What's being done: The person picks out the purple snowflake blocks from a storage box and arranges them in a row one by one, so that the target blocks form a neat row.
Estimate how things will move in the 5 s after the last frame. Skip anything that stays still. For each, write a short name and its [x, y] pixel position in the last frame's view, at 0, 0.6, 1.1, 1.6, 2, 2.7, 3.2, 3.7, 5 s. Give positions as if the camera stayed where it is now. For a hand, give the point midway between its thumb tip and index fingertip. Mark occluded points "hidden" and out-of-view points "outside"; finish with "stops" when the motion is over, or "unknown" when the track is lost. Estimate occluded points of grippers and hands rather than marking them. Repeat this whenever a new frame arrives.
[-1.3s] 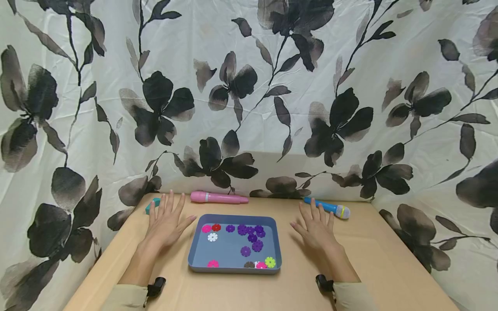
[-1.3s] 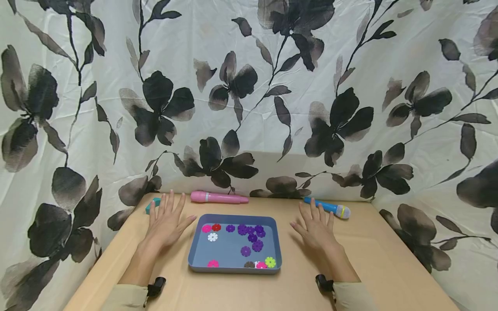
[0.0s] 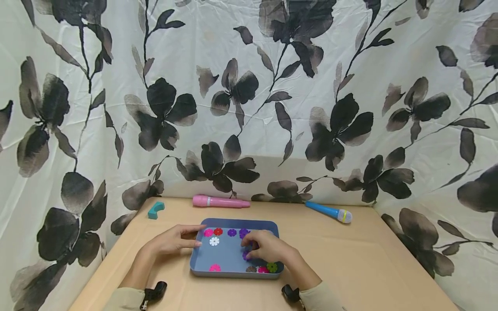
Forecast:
purple snowflake block: [247, 256] [245, 258] [244, 258] [246, 256] [253, 243] [283, 224] [289, 232] [289, 242] [290, 244]
right hand: [242, 253] [242, 259] [240, 259] [242, 260] [251, 243] [281, 225] [289, 235] [288, 245] [270, 228]

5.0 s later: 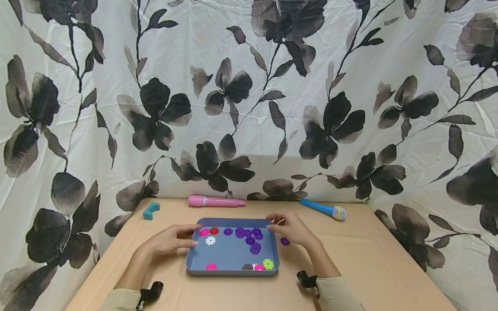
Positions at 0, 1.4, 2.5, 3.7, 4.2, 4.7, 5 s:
purple snowflake block: [254, 250] [254, 248] [267, 228] [296, 237] [294, 239] stops
right hand: [265, 225] [251, 251] [265, 229] [294, 239] [292, 243] [290, 240] [285, 226]

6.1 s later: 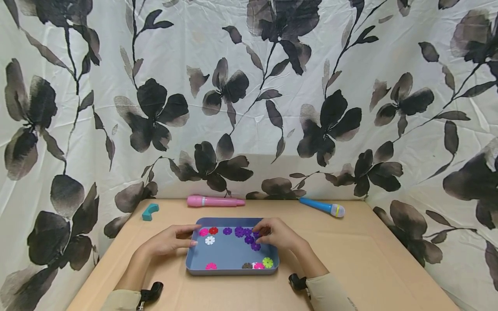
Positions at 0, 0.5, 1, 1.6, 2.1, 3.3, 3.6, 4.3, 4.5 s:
purple snowflake block: [255, 246] [254, 246] [255, 245] [256, 245] [262, 232] [293, 225] [297, 229] [301, 237] [301, 238]
right hand: [253, 238] [252, 248] [253, 249] [253, 248] [260, 235] [292, 226] [297, 230] [300, 239] [300, 240]

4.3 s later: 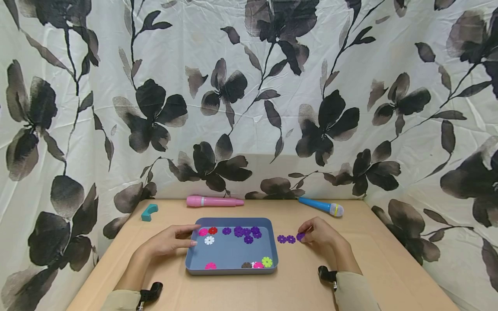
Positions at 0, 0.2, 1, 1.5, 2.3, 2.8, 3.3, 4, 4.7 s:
purple snowflake block: [255, 230] [255, 230] [255, 230] [255, 230] [255, 230] [255, 232] [256, 237] [258, 238] [272, 226]
right hand: [299, 239] [299, 239] [297, 228] [284, 214] [251, 230] [252, 236] [252, 240] [254, 239] [268, 229]

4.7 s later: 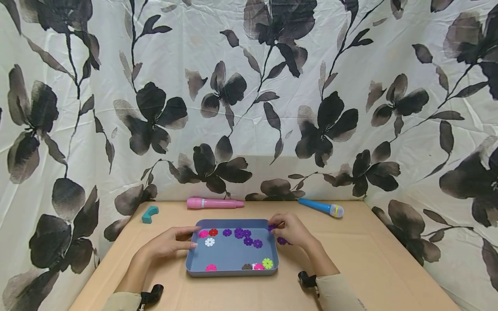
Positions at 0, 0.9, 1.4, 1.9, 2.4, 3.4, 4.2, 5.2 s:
purple snowflake block: [272, 227] [299, 222] [307, 227] [309, 230] [309, 238] stops
right hand: [268, 230] [296, 223] [307, 229] [308, 232] [306, 241] [291, 223] [261, 233] [253, 247]

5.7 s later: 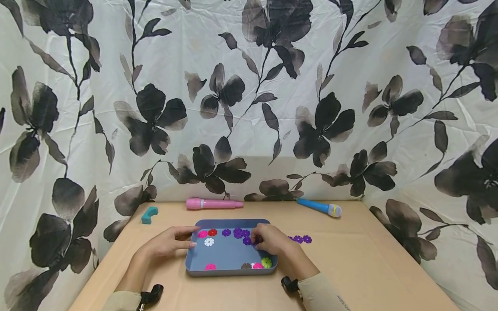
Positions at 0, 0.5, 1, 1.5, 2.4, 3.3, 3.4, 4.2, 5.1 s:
purple snowflake block: [256, 242] [256, 242] [274, 227] [303, 223] [316, 236] stops
right hand: [253, 248] [253, 248] [273, 228] [302, 224] [316, 237] [314, 233] [310, 226] [277, 219] [249, 233]

